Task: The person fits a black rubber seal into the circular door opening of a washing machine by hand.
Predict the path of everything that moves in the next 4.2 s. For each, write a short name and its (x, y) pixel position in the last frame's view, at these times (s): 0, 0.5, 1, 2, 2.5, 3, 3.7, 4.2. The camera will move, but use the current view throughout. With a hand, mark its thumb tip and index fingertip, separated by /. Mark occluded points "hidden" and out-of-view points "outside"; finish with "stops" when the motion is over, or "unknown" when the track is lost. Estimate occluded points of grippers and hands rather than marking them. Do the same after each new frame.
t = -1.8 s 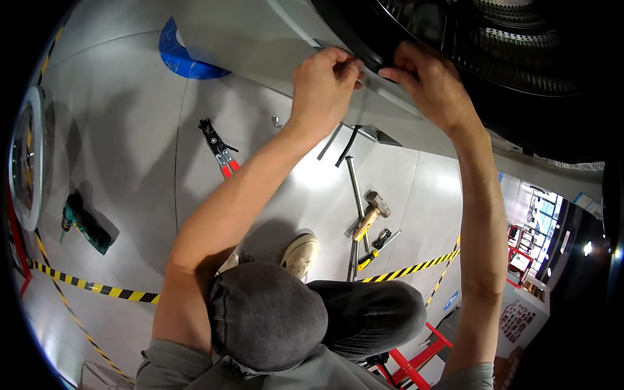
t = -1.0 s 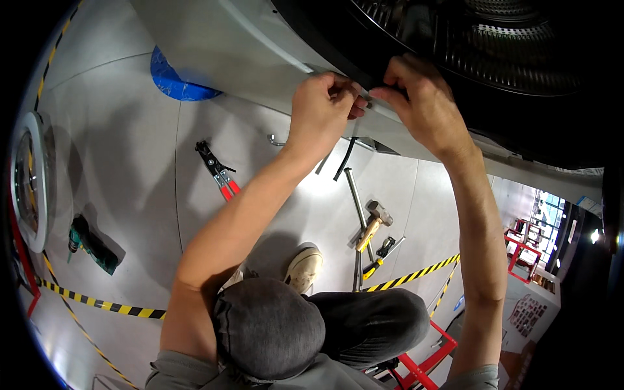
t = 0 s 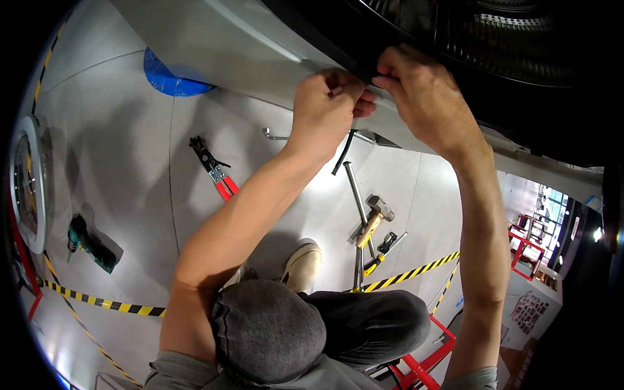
black rubber door seal: (365, 62) (367, 60) (363, 57) (391, 71) (386, 71) (396, 73) (407, 69) (399, 72)
left hand: (361, 82)/(366, 88) (363, 78)/(366, 87) (369, 82)/(372, 90) (383, 85)/(390, 90) (382, 86)/(384, 94) (380, 91)/(381, 95) (384, 95)/(392, 83) (384, 88)/(383, 80)
right hand: (383, 79)/(387, 71) (384, 76)/(392, 66) (381, 76)/(387, 66) (407, 86)/(412, 73) (407, 89)/(410, 82) (418, 90)/(422, 79) (413, 91)/(423, 84) (391, 91)/(414, 73)

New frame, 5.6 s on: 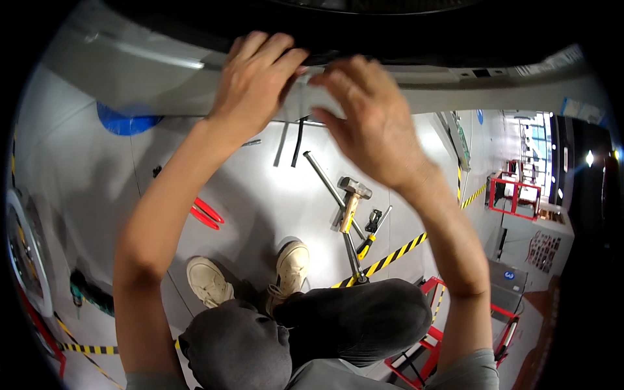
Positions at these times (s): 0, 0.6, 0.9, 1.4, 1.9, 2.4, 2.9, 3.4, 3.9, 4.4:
black rubber door seal: (322, 51) (304, 48) (274, 38) (265, 33) (250, 13) outside hidden hidden hidden hidden
left hand: (297, 69)/(305, 52) (400, 73)/(394, 50) (386, 59)/(376, 49) (390, 55)/(382, 45) (394, 54)/(394, 46) (470, 59)/(450, 35) (451, 45)/(454, 35) (456, 48)/(458, 37) (492, 37)/(494, 26) (513, 50)/(496, 33)
right hand: (330, 100)/(325, 75) (441, 81)/(439, 78) (433, 80)/(427, 76) (426, 76)/(421, 75) (443, 72)/(446, 70) (458, 75)/(461, 71) (508, 57)/(511, 54) (511, 61)/(513, 65) (508, 56)/(515, 60) (515, 67)/(518, 74)

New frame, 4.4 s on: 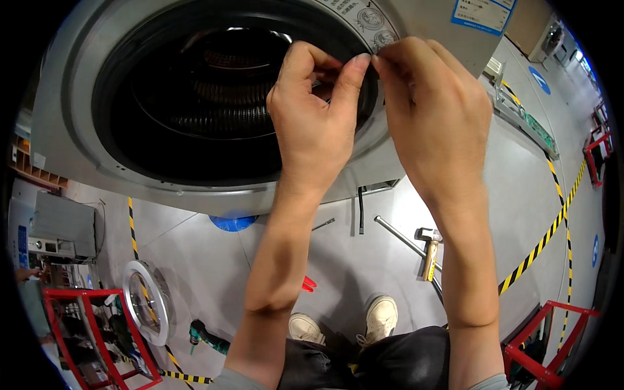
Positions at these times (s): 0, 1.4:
black rubber door seal: (253, 12) (248, 55)
left hand: (363, 60)/(341, 66) (326, 71)/(325, 76)
right hand: (384, 68)/(395, 67) (367, 104)/(372, 89)

